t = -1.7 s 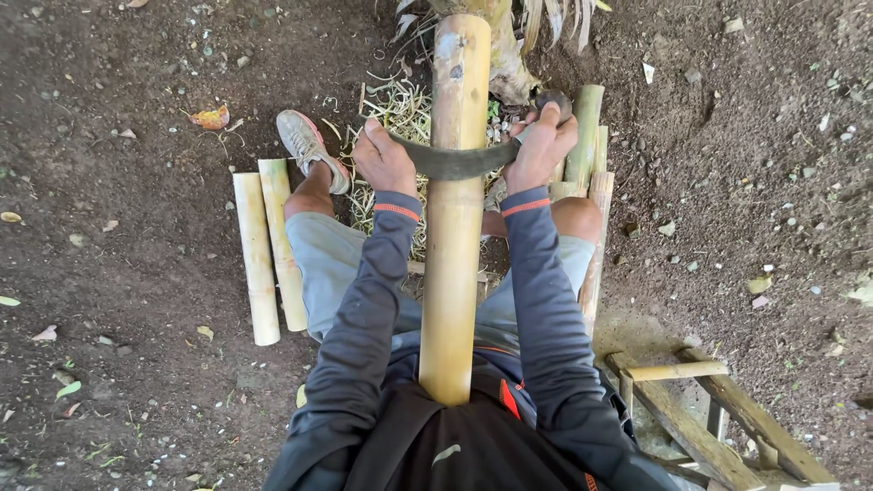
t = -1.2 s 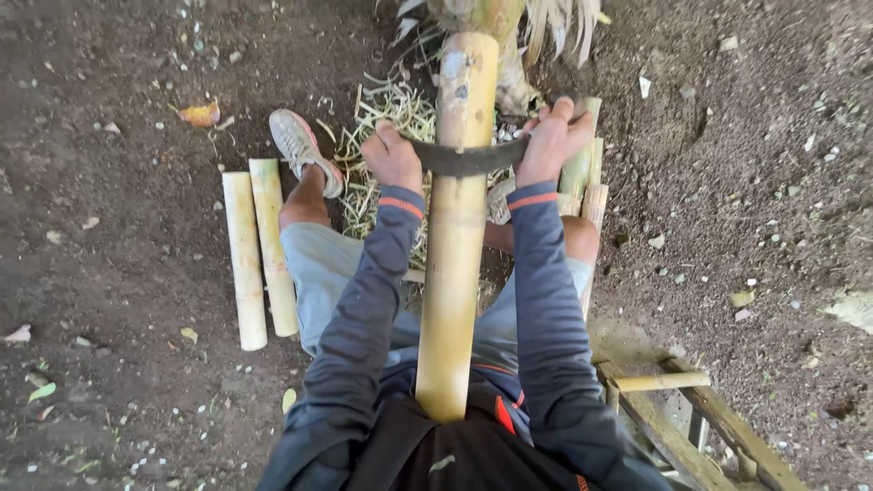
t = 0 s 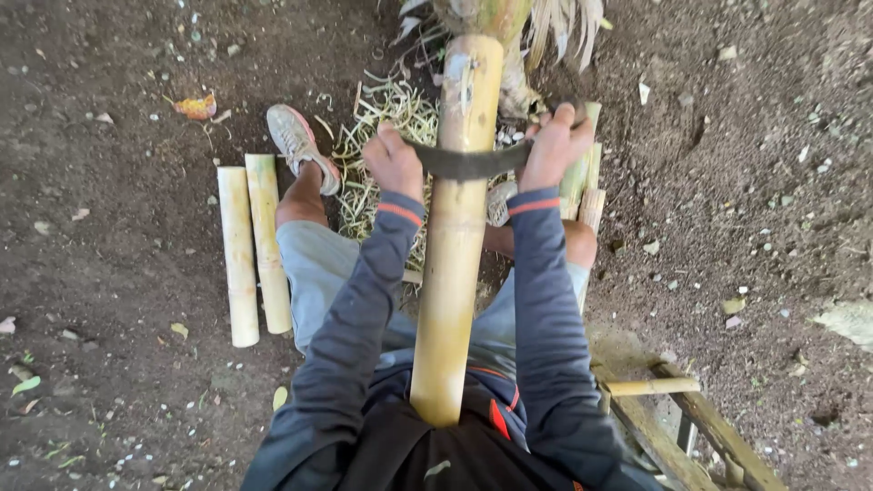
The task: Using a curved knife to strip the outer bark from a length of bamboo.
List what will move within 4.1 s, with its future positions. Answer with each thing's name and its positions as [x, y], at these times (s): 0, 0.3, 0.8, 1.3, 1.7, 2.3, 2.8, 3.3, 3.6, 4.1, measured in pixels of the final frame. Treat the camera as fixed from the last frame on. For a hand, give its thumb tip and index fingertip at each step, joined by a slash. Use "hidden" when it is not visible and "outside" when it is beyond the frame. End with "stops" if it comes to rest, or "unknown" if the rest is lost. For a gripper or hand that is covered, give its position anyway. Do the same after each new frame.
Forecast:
curved knife: [473, 166] [480, 111] [473, 172] [476, 163] [475, 179] [478, 119] [470, 195] [473, 177] [473, 128] [468, 210]
left hand: [383, 125]/[398, 148] [390, 65]/[406, 87] [381, 144]/[399, 169] [385, 131]/[402, 150] [383, 149]/[402, 172] [389, 100]/[404, 118] [381, 167]/[398, 189] [381, 138]/[392, 149] [383, 91]/[403, 116] [386, 187]/[397, 207]
right hand: [568, 104]/[563, 109] [574, 59]/[572, 56] [559, 100]/[558, 103] [568, 91]/[568, 98] [565, 104]/[566, 104] [575, 54]/[575, 59] [559, 119]/[561, 119] [565, 108]/[572, 106] [572, 63]/[571, 64] [553, 132]/[558, 125]

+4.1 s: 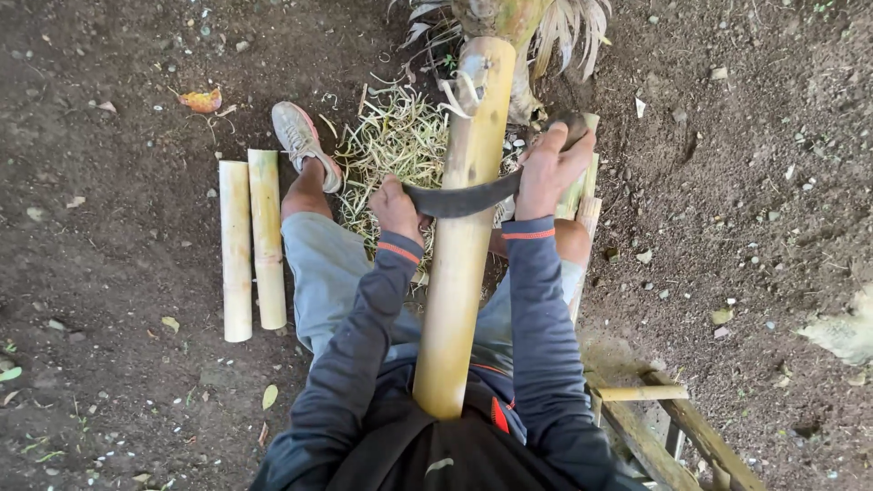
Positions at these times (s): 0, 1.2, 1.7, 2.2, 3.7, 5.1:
curved knife: [472, 200] [472, 166] [463, 235] [475, 232] [475, 195] [466, 182]
long thick bamboo length: [461, 232] [461, 232] [461, 232] [465, 242] [433, 237] [433, 237]
left hand: [390, 175]/[399, 196] [377, 123]/[392, 148] [407, 253]/[411, 238] [481, 307]/[458, 264] [389, 125]/[387, 143] [389, 132]/[401, 170]
right hand: [559, 124]/[564, 118] [569, 91]/[564, 90] [548, 165]/[536, 174] [560, 173]/[550, 175] [568, 168]/[555, 163] [546, 129]/[545, 134]

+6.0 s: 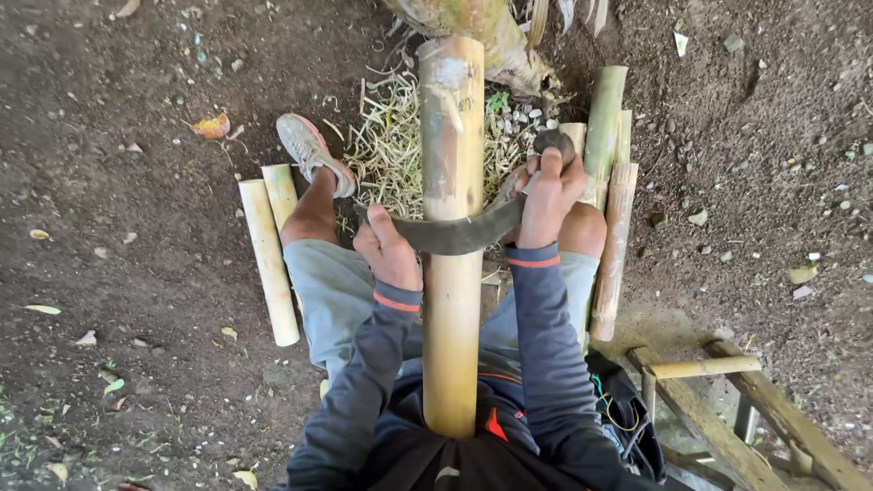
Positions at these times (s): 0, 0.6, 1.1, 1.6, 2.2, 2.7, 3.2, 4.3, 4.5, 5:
curved knife: [462, 236] [464, 168] [459, 32] [453, 123] [456, 55] [458, 21] [461, 26] [456, 30] [458, 65] [455, 54]
left hand: [375, 207]/[398, 239] [371, 133]/[392, 164] outside/[386, 21] [351, 95]/[380, 124] [359, 21]/[382, 51] outside/[380, 22] outside/[384, 29] outside/[370, 27] [358, 16]/[374, 53] outside/[371, 39]
right hand: [554, 147]/[549, 151] [559, 85]/[556, 83] outside [540, 43]/[539, 43] outside outside outside outside outside outside

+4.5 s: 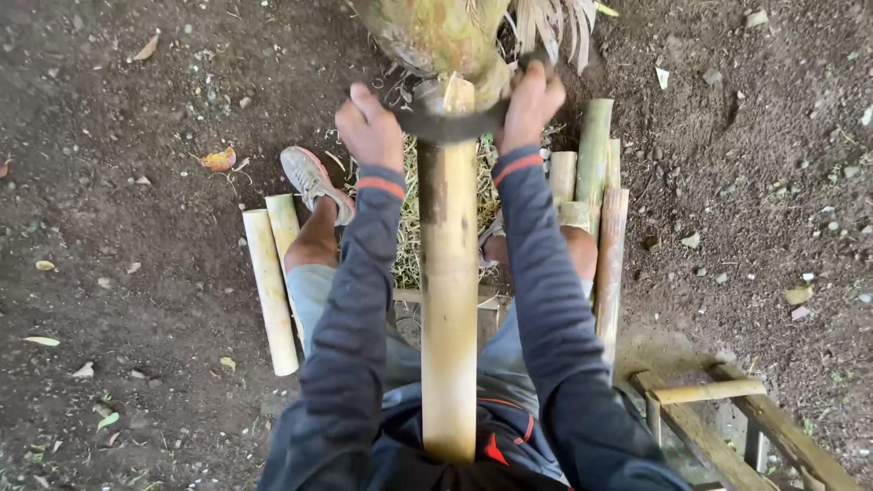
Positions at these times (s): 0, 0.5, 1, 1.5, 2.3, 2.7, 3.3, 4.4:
curved knife: [454, 127] [451, 117] [448, 92] [445, 181] [454, 96] [452, 105] [452, 89] [487, 183]
long thick bamboo length: [449, 270] [449, 270] [449, 270] [449, 270] [449, 270] [449, 270] [449, 270] [450, 292]
left hand: [357, 87]/[373, 118] [351, 70]/[370, 107] [346, 49]/[367, 73] [357, 139]/[374, 175] [358, 38]/[374, 79] [351, 56]/[371, 91] [345, 52]/[367, 88] [459, 302]/[454, 266]
right hand: [537, 61]/[532, 61] [528, 51]/[519, 49] [520, 27]/[509, 29] [520, 118]/[511, 115] [523, 34]/[512, 36] [526, 29]/[518, 41] [535, 15]/[534, 20] [560, 147]/[550, 152]

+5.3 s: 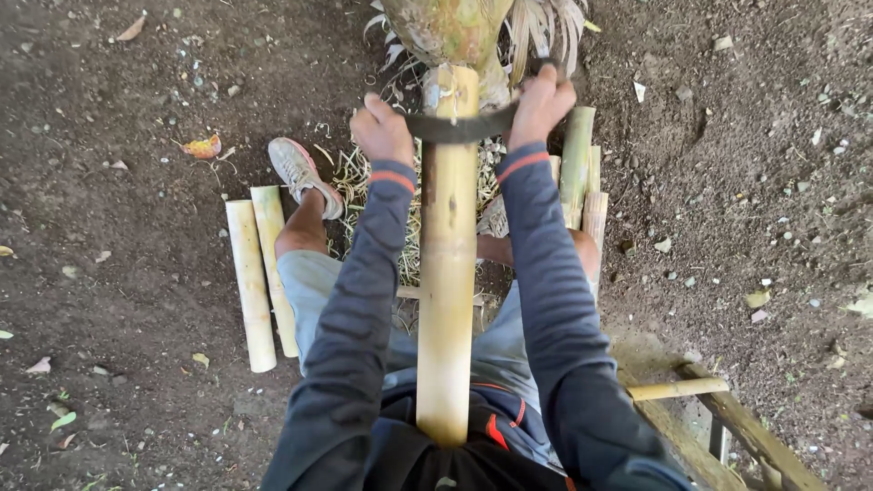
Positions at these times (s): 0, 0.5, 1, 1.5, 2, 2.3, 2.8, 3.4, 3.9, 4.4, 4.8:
curved knife: [462, 130] [461, 127] [458, 120] [458, 102] [465, 163] [460, 138] [463, 87] [461, 143] [461, 70] [478, 191] [557, 129]
long thick bamboo length: [447, 256] [447, 256] [447, 256] [447, 256] [447, 256] [447, 256] [447, 256] [447, 256] [447, 256] [447, 256] [452, 230]
left hand: [370, 94]/[386, 120] [371, 85]/[387, 113] [364, 80]/[383, 104] [364, 61]/[383, 86] [375, 123]/[392, 156] [368, 94]/[384, 130] [367, 44]/[388, 79] [363, 113]/[382, 141] [362, 39]/[377, 60] [380, 167]/[393, 189] [436, 287]/[467, 276]
right hand: [550, 65]/[548, 67] [548, 71]/[547, 72] [546, 56]/[543, 56] [550, 40]/[548, 42] [548, 100]/[536, 104] [544, 76]/[530, 75] [544, 29]/[534, 27] [550, 63]/[543, 66] outside/[555, 1] [575, 119]/[555, 121] [577, 142]/[581, 148]

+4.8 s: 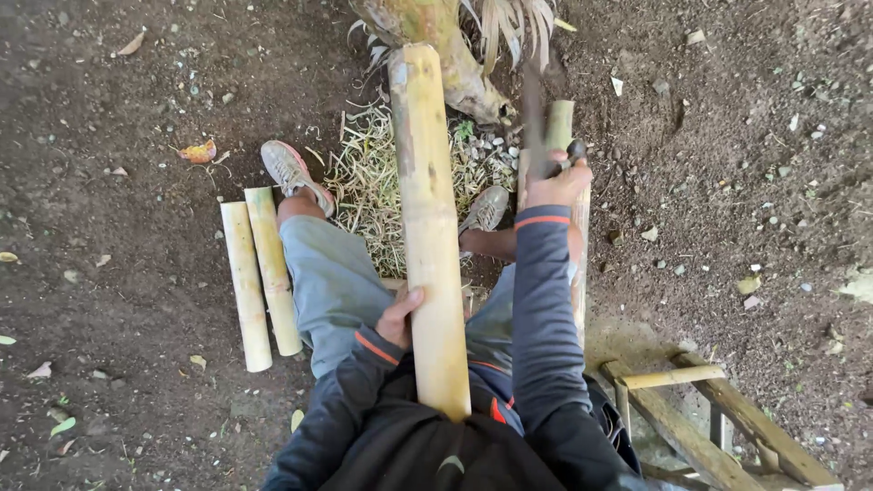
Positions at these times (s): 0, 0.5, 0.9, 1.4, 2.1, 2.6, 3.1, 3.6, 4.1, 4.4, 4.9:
curved knife: [536, 136] [500, 133] [488, 144] [515, 137] [508, 157] [457, 170] [452, 194] [452, 205] [450, 203] [445, 150] [450, 83]
long thick bamboo length: [431, 232] [435, 230] [444, 231] [443, 259] [445, 243] stops
left hand: [419, 290]/[451, 280] [442, 279]/[448, 270] [449, 275]/[451, 262] [449, 308]/[451, 292] [423, 262]/[422, 253] [370, 127]/[387, 143] [358, 157]/[381, 180] [357, 173]/[378, 195] [359, 176]/[378, 202] [351, 118]/[369, 137] [356, 51]/[367, 70]
right hand: [555, 148]/[560, 154] [567, 150]/[562, 144] [554, 164]/[544, 162] [621, 142]/[597, 143] [603, 149]/[594, 155] [544, 114]/[532, 123] [529, 131]/[522, 138] [525, 132]/[514, 143] [522, 134]/[516, 145] [520, 84]/[509, 99] [528, 18]/[518, 34]

